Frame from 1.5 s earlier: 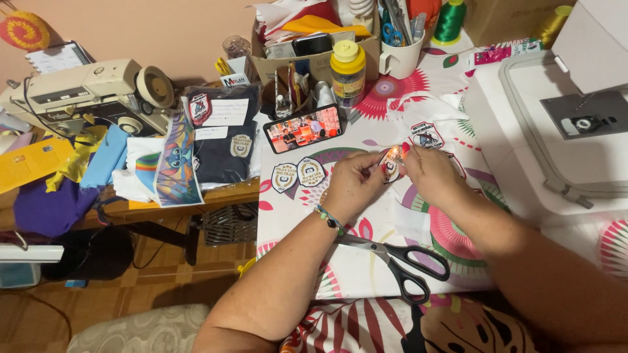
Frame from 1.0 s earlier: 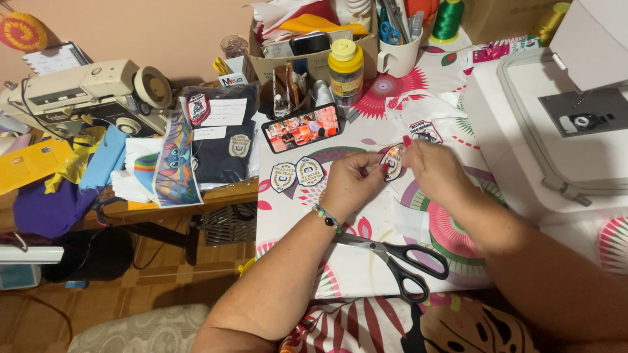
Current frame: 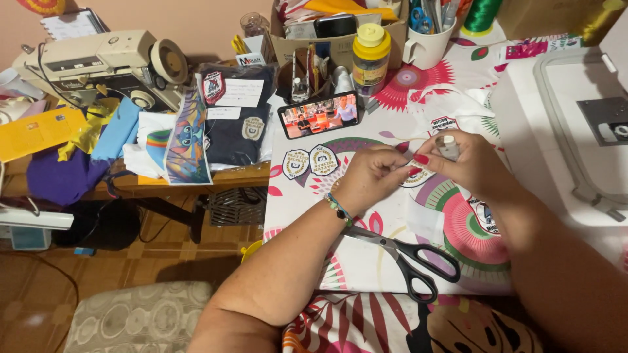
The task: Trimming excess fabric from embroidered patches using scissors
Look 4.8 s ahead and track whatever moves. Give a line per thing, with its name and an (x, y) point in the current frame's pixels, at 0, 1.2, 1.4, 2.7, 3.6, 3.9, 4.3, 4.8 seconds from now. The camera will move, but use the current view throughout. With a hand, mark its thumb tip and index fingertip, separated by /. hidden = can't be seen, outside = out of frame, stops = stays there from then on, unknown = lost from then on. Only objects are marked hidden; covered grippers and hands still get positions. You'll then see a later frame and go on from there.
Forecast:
white and gold shield patch: (414, 174) (416, 157) (409, 142) (396, 133) (403, 140) (405, 141) (408, 145) (407, 154)
small lighter: (447, 146) (463, 139) (446, 146) (416, 157) (427, 150) (429, 147) (432, 145) (447, 134)
left hand: (415, 169)/(410, 171) (412, 155)/(397, 170) (398, 145)/(399, 156) (394, 143)/(394, 154) (400, 149)/(400, 157) (403, 150)/(401, 159) (407, 153)/(404, 161) (402, 161)/(401, 163)
right hand: (421, 160)/(420, 154) (432, 144)/(437, 148) (449, 119)/(432, 153) (422, 149)/(417, 164) (436, 139)/(425, 155) (438, 137)/(428, 154) (439, 136)/(431, 153) (435, 130)/(426, 142)

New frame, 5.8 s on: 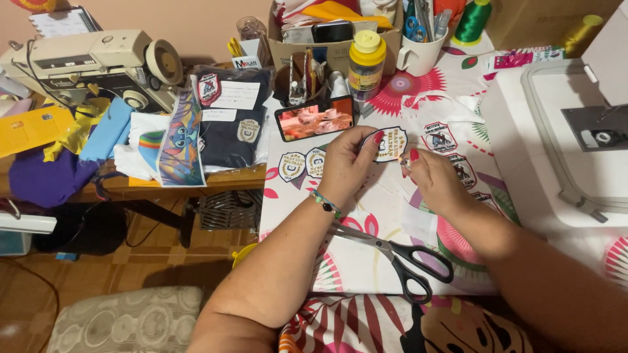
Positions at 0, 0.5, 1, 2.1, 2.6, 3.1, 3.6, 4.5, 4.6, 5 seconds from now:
white and gold shield patch: (387, 144) (387, 147) (389, 153) (401, 152) (389, 139) (390, 139) (390, 141) (388, 139) (390, 140) (398, 148)
small lighter: (407, 165) (413, 160) (418, 155) (443, 146) (408, 168) (410, 166) (410, 165) (427, 152) (426, 151) (446, 139)
left hand: (377, 135)/(381, 138) (379, 138)/(381, 142) (384, 141)/(386, 146) (400, 164)/(395, 161) (380, 146)/(376, 148) (383, 146)/(377, 150) (383, 146)/(379, 149) (383, 146)/(379, 153) (385, 147)/(382, 153) (398, 150)/(397, 152)
right hand: (413, 156)/(410, 173) (420, 147)/(411, 165) (425, 146)/(416, 164) (415, 141)/(415, 146) (409, 157)/(406, 178) (413, 152)/(408, 177) (413, 151)/(409, 176) (436, 131)/(417, 154) (432, 134)/(417, 152) (434, 132)/(422, 146)

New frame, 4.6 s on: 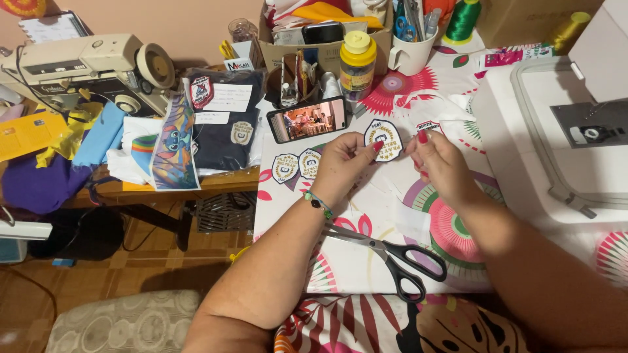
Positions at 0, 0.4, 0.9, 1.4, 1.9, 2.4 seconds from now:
white and gold shield patch: (383, 140) (390, 148) (384, 141) (378, 143) (379, 145) (391, 151)
small lighter: (419, 150) (439, 138) (433, 151) (399, 167) (408, 155) (431, 145)
left hand: (378, 147)/(375, 152) (391, 150)/(390, 152) (380, 148)/(378, 149) (378, 149)/(366, 154) (382, 151)/(373, 153) (386, 152)/(384, 150)
right hand: (425, 133)/(410, 151) (426, 131)/(415, 145) (432, 128)/(415, 154) (403, 155)/(402, 180) (416, 144)/(408, 168) (408, 149)/(407, 154)

